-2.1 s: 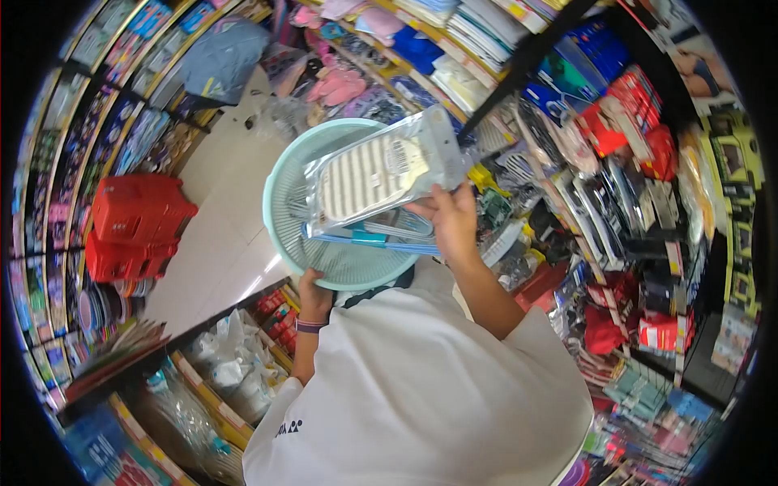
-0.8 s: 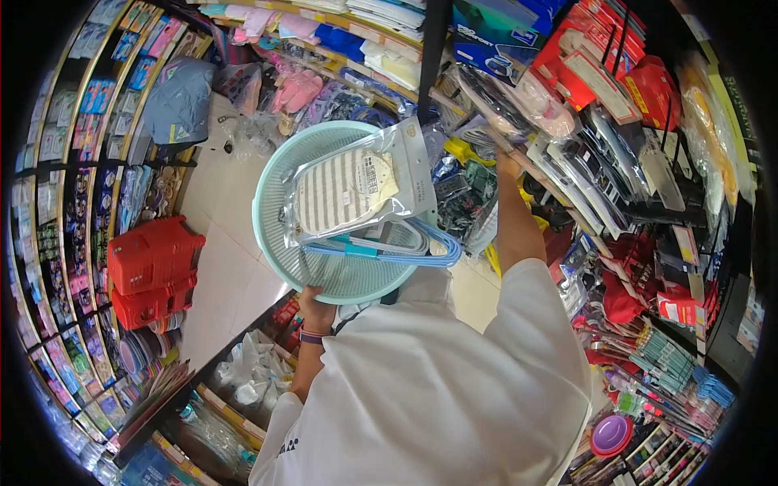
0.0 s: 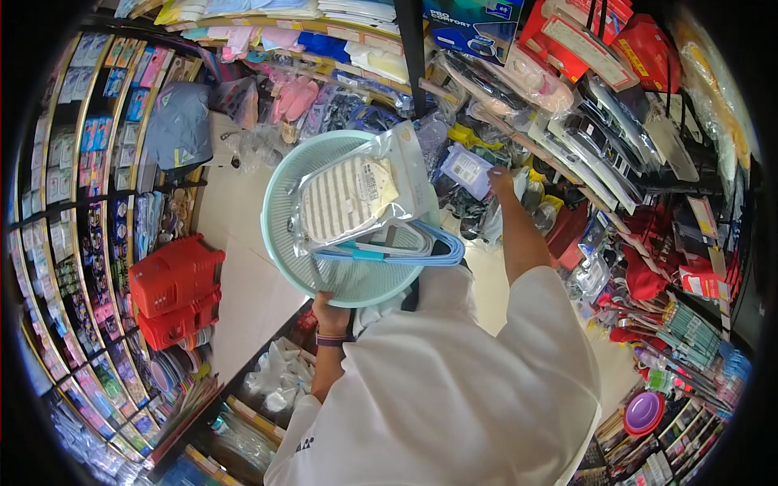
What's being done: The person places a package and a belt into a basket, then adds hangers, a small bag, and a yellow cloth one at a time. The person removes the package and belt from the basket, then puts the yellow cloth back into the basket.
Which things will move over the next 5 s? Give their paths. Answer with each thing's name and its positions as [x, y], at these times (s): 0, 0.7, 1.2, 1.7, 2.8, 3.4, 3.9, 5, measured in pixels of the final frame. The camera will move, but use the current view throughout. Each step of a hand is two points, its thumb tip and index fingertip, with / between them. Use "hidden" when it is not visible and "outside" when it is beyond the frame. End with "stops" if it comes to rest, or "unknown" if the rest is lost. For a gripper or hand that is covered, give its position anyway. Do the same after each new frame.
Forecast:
mint green plastic basket: [348, 219] [339, 244] [335, 259] [322, 261] [288, 275] [322, 276] [450, 336] [576, 405]
clear package with beige striped bath mitt: [360, 194] [366, 242] [359, 253] [331, 248] [284, 258] [335, 264] [487, 351] [577, 420]
lavender package with striped sponge: [468, 170] [445, 177] [437, 173] [293, 237] [273, 307] [309, 306] [432, 359] [572, 407]
bundle of blue hangers: [379, 254] [392, 292] [377, 296] [338, 294] [350, 308] [388, 325] [461, 376] [532, 424]
left hand: [330, 296]/[332, 271] [322, 292]/[325, 275] [313, 307]/[316, 290] [290, 311]/[293, 291] [273, 325]/[276, 304] [289, 318]/[295, 296] [378, 346]/[397, 328] [578, 384]/[579, 380]
right hand: [487, 171]/[490, 170] [451, 212]/[454, 200] [454, 197]/[455, 189] [377, 278]/[385, 242] [290, 367]/[279, 352] [333, 370]/[328, 355] [505, 432]/[526, 427] [546, 436]/[551, 430]

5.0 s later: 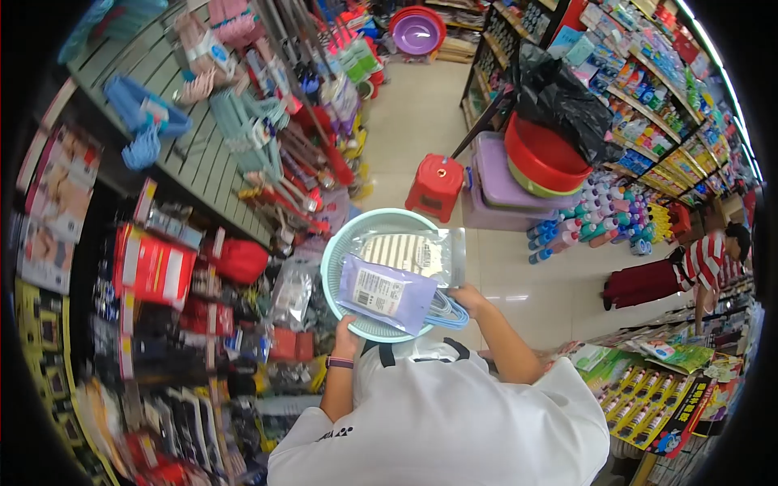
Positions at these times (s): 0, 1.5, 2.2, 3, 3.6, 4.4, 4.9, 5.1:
mint green plastic basket: [388, 275] [440, 171] [439, 160] stops
clear package with beige striped bath mitt: [405, 254] [454, 172] [450, 161] [450, 161] [450, 161] hidden hidden hidden
lavender package with striped sponge: [385, 294] [432, 182] [434, 147] [403, 124] [398, 268] [374, 442] [339, 485] outside
bundle of blue hangers: [444, 312] [437, 210] [439, 169] [439, 169] [439, 169] hidden hidden hidden
left hand: [352, 318]/[353, 306] [410, 202]/[410, 203] [408, 180]/[410, 183] [417, 161]/[411, 157] [415, 271]/[386, 282] [400, 435]/[392, 438] [360, 484]/[355, 483] outside
right hand: [444, 294]/[437, 283] [447, 197]/[443, 196] [451, 161]/[446, 159] [410, 114]/[410, 112] [394, 241]/[389, 241] [342, 463]/[339, 462] outside outside

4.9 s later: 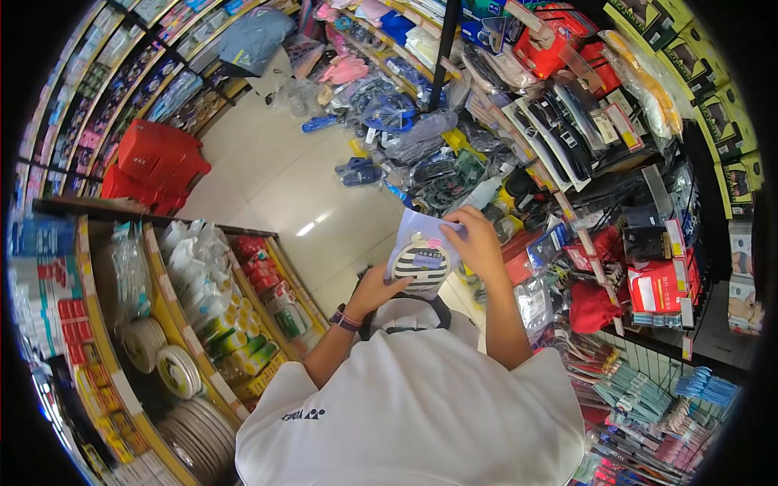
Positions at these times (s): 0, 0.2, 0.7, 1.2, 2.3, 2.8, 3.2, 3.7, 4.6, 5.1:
lavender package with striped sponge: [423, 254] [420, 218] [403, 122] [430, 139] [473, 110] [462, 106] [468, 112] [481, 92] hidden hidden
left hand: [409, 280]/[408, 265] [401, 243]/[398, 230] [359, 151]/[361, 143] [362, 136]/[367, 133] [359, 152]/[361, 153] [330, 173]/[333, 175] [442, 110]/[448, 102] [474, 98]/[474, 91] stops
right hand: [446, 230]/[449, 222] [451, 197]/[456, 193] [421, 130]/[426, 130] [444, 145]/[451, 149] [483, 123]/[489, 122] [484, 123]/[488, 122] [484, 130]/[487, 128] [492, 119]/[499, 119] [424, 267]/[427, 270] [382, 242]/[389, 243]

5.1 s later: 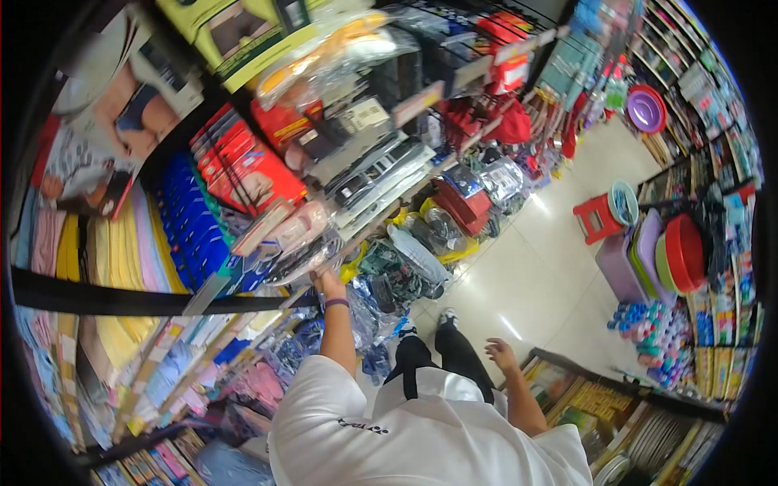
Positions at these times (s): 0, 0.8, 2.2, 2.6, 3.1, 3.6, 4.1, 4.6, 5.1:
clear package with beige striped bath mitt: hidden [629, 208] [629, 208] [629, 208] [629, 208] [632, 206] [652, 189] [666, 164] [681, 187]
left hand: [319, 264]/[312, 262] [498, 306]/[495, 301] [589, 225]/[588, 223] [594, 207]/[594, 208] [622, 192]/[620, 194] [655, 173]/[653, 176] [658, 175]/[656, 176] [669, 169]/[668, 170] [683, 186]/[682, 187]
right hand: [489, 348]/[487, 341] [552, 349]/[549, 346] [625, 248]/[620, 248] [631, 235]/[628, 235] [637, 215]/[634, 214] [632, 213]/[629, 215] [651, 195]/[653, 192] [673, 171]/[671, 171] [684, 190]/[683, 190]

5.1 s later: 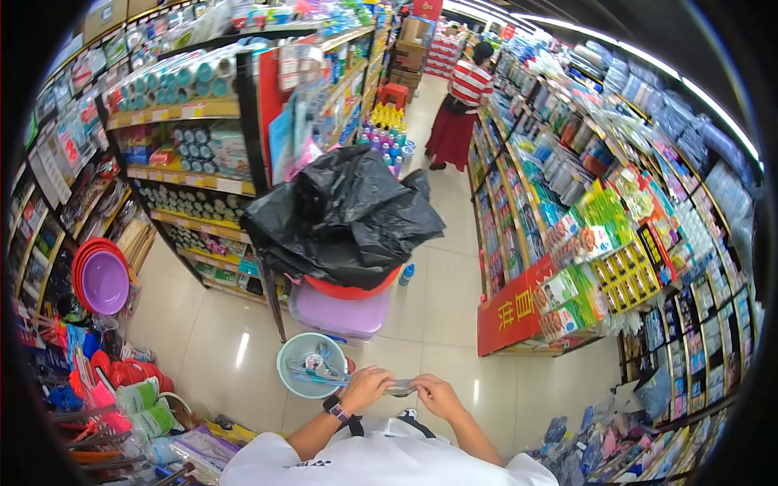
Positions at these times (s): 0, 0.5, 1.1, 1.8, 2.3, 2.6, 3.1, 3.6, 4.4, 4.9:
clear package with beige striped bath mitt: [400, 388] [516, 384] [581, 394] [618, 392] [642, 425] [635, 442] [640, 446] [639, 442] [625, 458] [613, 481]
left hand: [393, 382]/[390, 381] [519, 376]/[514, 374] [598, 383]/[595, 381] [628, 383]/[626, 382] [650, 415]/[651, 414] [641, 434]/[639, 434] [645, 440]/[643, 443] [643, 440]/[640, 444] [629, 461]/[625, 461] [614, 483]/[612, 483]
right hand: [419, 388]/[412, 386] [526, 388]/[537, 369] [574, 403]/[578, 401] [621, 394]/[622, 396] [646, 428]/[648, 438] [644, 445]/[642, 449] [650, 448]/[648, 452] [653, 444]/[651, 446] [632, 460]/[632, 462] [611, 458]/[608, 461]

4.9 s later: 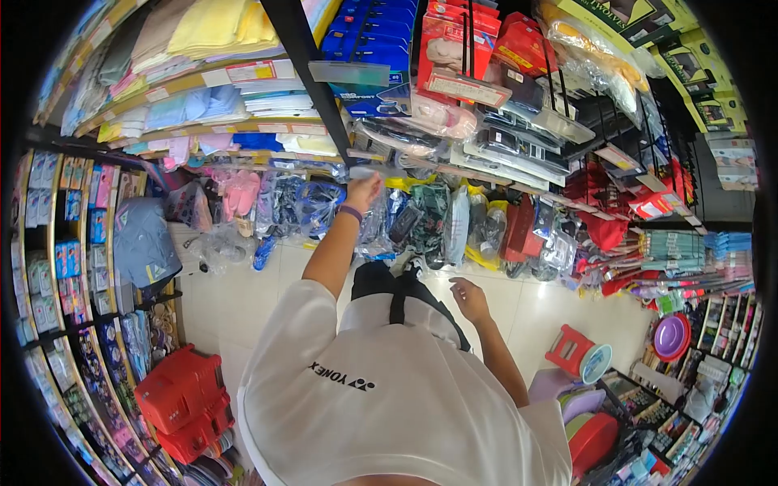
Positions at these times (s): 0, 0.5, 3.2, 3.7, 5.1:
left hand: [377, 175]/[377, 178] [369, 160]/[369, 159] [371, 153]/[373, 154] [436, 289]/[436, 290] [602, 355]/[598, 357]
right hand: [453, 291]/[453, 283] [430, 296]/[428, 285] [394, 282]/[399, 270] [483, 330]/[486, 319] [604, 380]/[605, 375]

